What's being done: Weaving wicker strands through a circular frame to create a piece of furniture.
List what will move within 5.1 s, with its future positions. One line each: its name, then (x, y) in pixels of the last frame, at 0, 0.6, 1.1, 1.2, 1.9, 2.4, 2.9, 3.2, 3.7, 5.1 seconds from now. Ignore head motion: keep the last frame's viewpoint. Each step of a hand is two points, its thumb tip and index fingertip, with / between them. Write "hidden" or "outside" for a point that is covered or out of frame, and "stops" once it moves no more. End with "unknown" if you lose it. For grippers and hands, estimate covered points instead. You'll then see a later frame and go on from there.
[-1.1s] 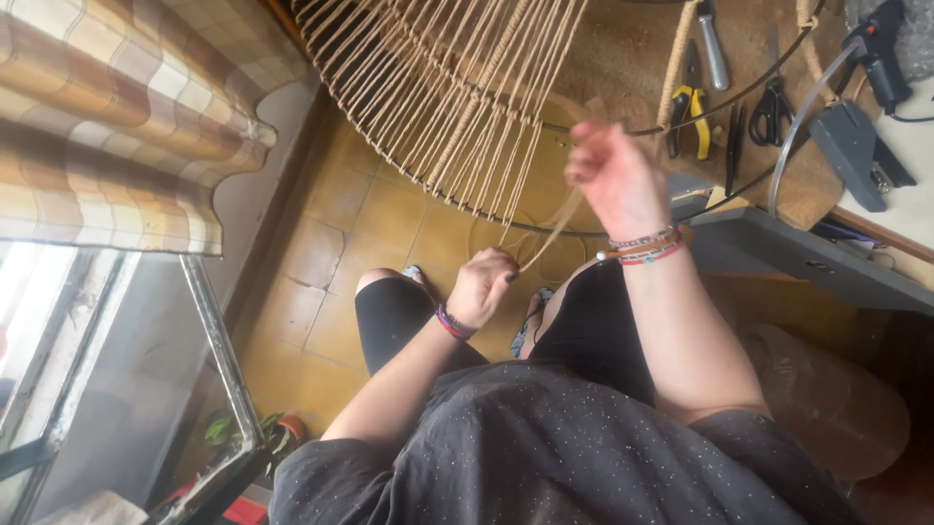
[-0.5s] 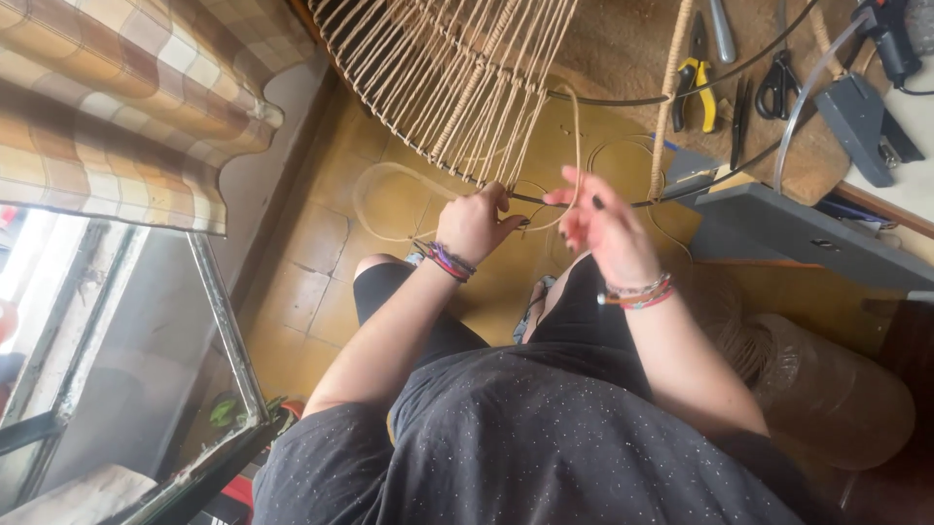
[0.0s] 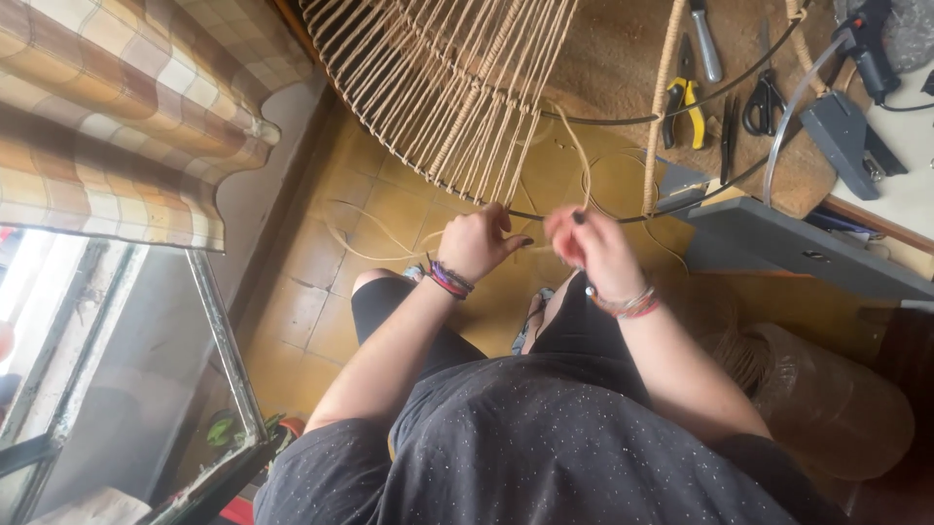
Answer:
long tan wicker strand: (587, 197) (516, 281) (572, 216) (586, 198) (526, 236) (556, 215) (545, 144) (553, 136) (537, 131) outside
left hand: (524, 238)/(509, 232) (510, 229)/(519, 239) (527, 238)/(511, 240) (526, 236)/(509, 236) (517, 243)/(512, 232) (491, 227)/(512, 180) (576, 183)/(558, 174) (596, 149)/(580, 161) (624, 134)/(610, 141) outside
right hand: (566, 235)/(547, 227) (541, 292)/(543, 296) (554, 253)/(544, 236) (577, 236)/(557, 230) (547, 266)/(534, 243) (548, 260)/(544, 246) (553, 104)/(549, 125) (549, 121)/(552, 131) (545, 123)/(541, 125) outside

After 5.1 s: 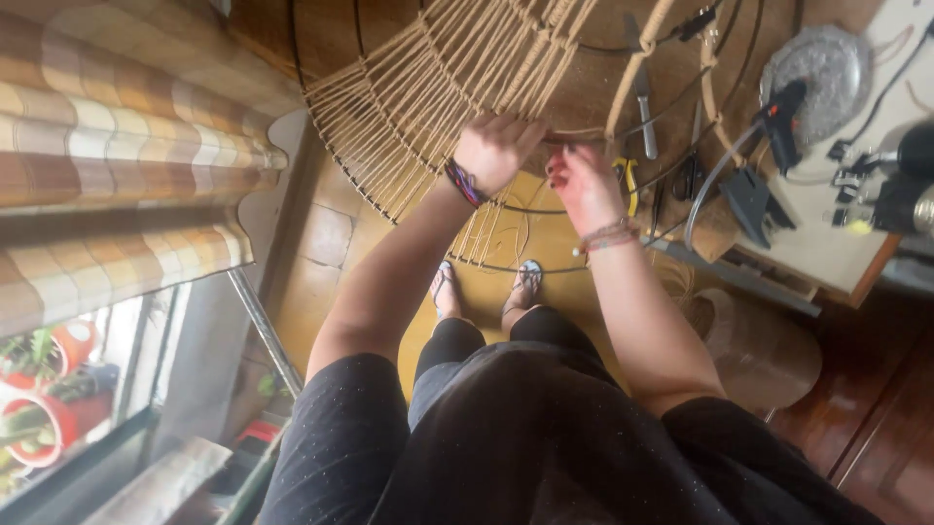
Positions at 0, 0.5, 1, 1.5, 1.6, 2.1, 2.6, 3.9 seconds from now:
long tan wicker strand: (558, 143) (545, 240) (513, 276) (516, 290) (508, 280) (506, 278) (502, 314) (513, 308)
left hand: (536, 126)/(536, 127) (506, 287)/(500, 296) (507, 277)/(510, 297) (500, 275)/(507, 280) (500, 273)/(506, 287) (504, 279)/(501, 300) (507, 293)/(494, 307) (469, 293)/(475, 270)
right hand: (561, 148)/(562, 142) (572, 133)/(559, 144) (519, 341)/(517, 350) (528, 322)/(526, 329) (525, 350)/(530, 358) (506, 339)/(506, 332) (511, 338)/(509, 340) (539, 344)/(543, 360)

